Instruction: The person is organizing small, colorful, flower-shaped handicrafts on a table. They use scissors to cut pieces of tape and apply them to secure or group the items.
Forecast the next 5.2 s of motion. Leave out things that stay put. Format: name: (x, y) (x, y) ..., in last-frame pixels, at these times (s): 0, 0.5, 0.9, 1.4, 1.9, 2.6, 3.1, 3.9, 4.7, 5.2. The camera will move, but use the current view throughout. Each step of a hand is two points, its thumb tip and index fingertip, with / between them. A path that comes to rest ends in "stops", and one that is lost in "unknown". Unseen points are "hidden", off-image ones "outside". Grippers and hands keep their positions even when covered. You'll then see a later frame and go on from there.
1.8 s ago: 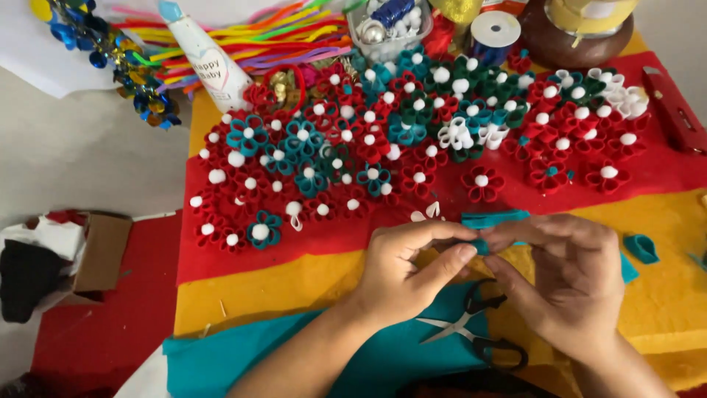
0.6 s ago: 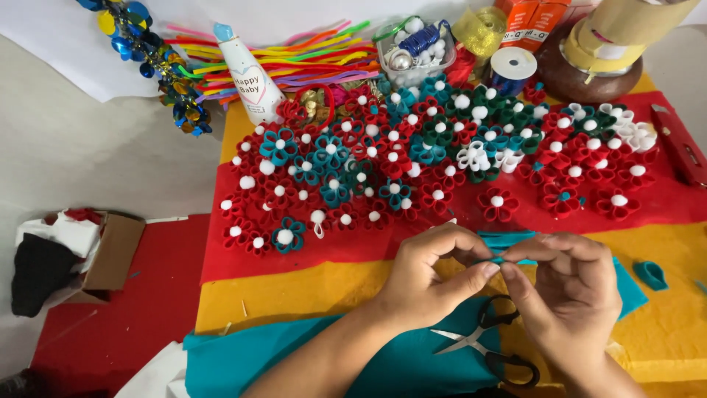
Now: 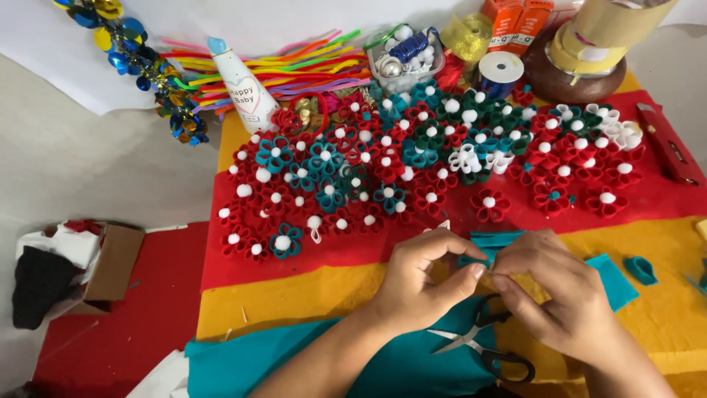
small teal felt strip loop: (477, 262) (482, 259) (483, 265) (483, 273) (488, 284) (480, 266) (484, 271) (489, 271) (484, 270) (480, 265)
left hand: (482, 269)/(485, 261) (481, 266)/(487, 255) (488, 273)/(491, 262) (488, 281)/(494, 270) (493, 295)/(499, 277) (485, 275)/(488, 255) (486, 274)/(482, 265) (488, 274)/(485, 267) (491, 276)/(490, 268) (485, 269)/(485, 264)
right hand: (497, 282)/(495, 276) (504, 281)/(507, 276) (493, 284)/(499, 282) (494, 286)/(504, 291) (504, 285)/(518, 287) (529, 300)/(549, 299) (495, 281)/(499, 267) (511, 269)/(482, 249) (505, 264)/(493, 260) (514, 258)/(511, 250)

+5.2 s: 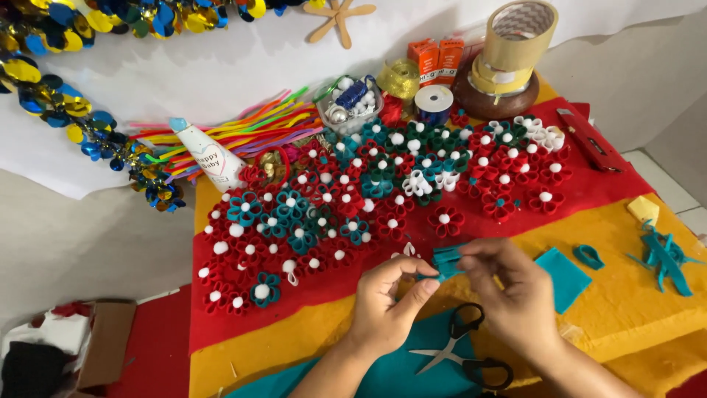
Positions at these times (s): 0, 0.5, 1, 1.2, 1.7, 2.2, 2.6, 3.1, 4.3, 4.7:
small teal felt strip loop: (431, 277) (431, 279) (441, 278) (440, 274) (445, 272) (482, 267) (502, 275) (465, 352) (450, 347) (454, 354)
left hand: (434, 281)/(436, 275) (433, 281)/(432, 276) (437, 286)/(430, 270) (433, 280)/(429, 271) (433, 277)/(431, 270) (450, 287)/(427, 265) (467, 291)/(450, 284) (464, 374)/(465, 362) (454, 365)/(450, 357) (456, 369)/(448, 351)
right hand: (464, 265)/(460, 258) (444, 286)/(442, 277) (458, 278)/(460, 278) (457, 280)/(458, 273) (451, 289)/(443, 261) (489, 265)/(487, 266) (509, 280)/(505, 269) (480, 356)/(465, 336) (467, 360)/(458, 335) (464, 364)/(458, 346)

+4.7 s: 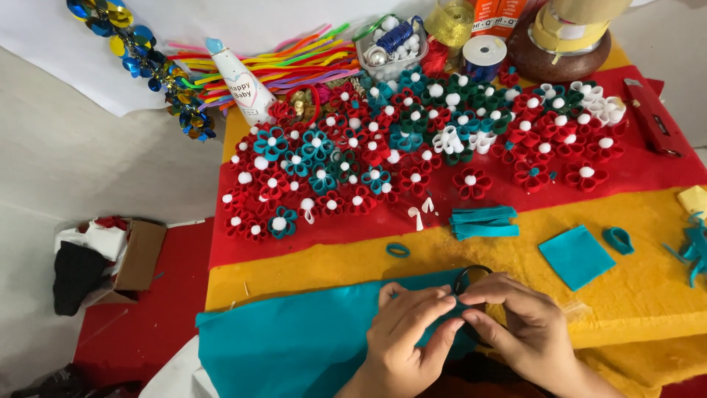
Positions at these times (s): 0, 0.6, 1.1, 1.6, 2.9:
small teal felt strip loop: (458, 306) (458, 308) (453, 310) (445, 299) (448, 297)
left hand: (458, 319)/(454, 301) (458, 321)/(451, 304) (455, 316)/(450, 301) (446, 306)/(441, 293) (459, 306)/(449, 294)
right hand: (467, 318)/(464, 301) (469, 317)/(467, 296) (463, 311)/(458, 300) (457, 305)/(450, 296) (469, 298)/(464, 284)

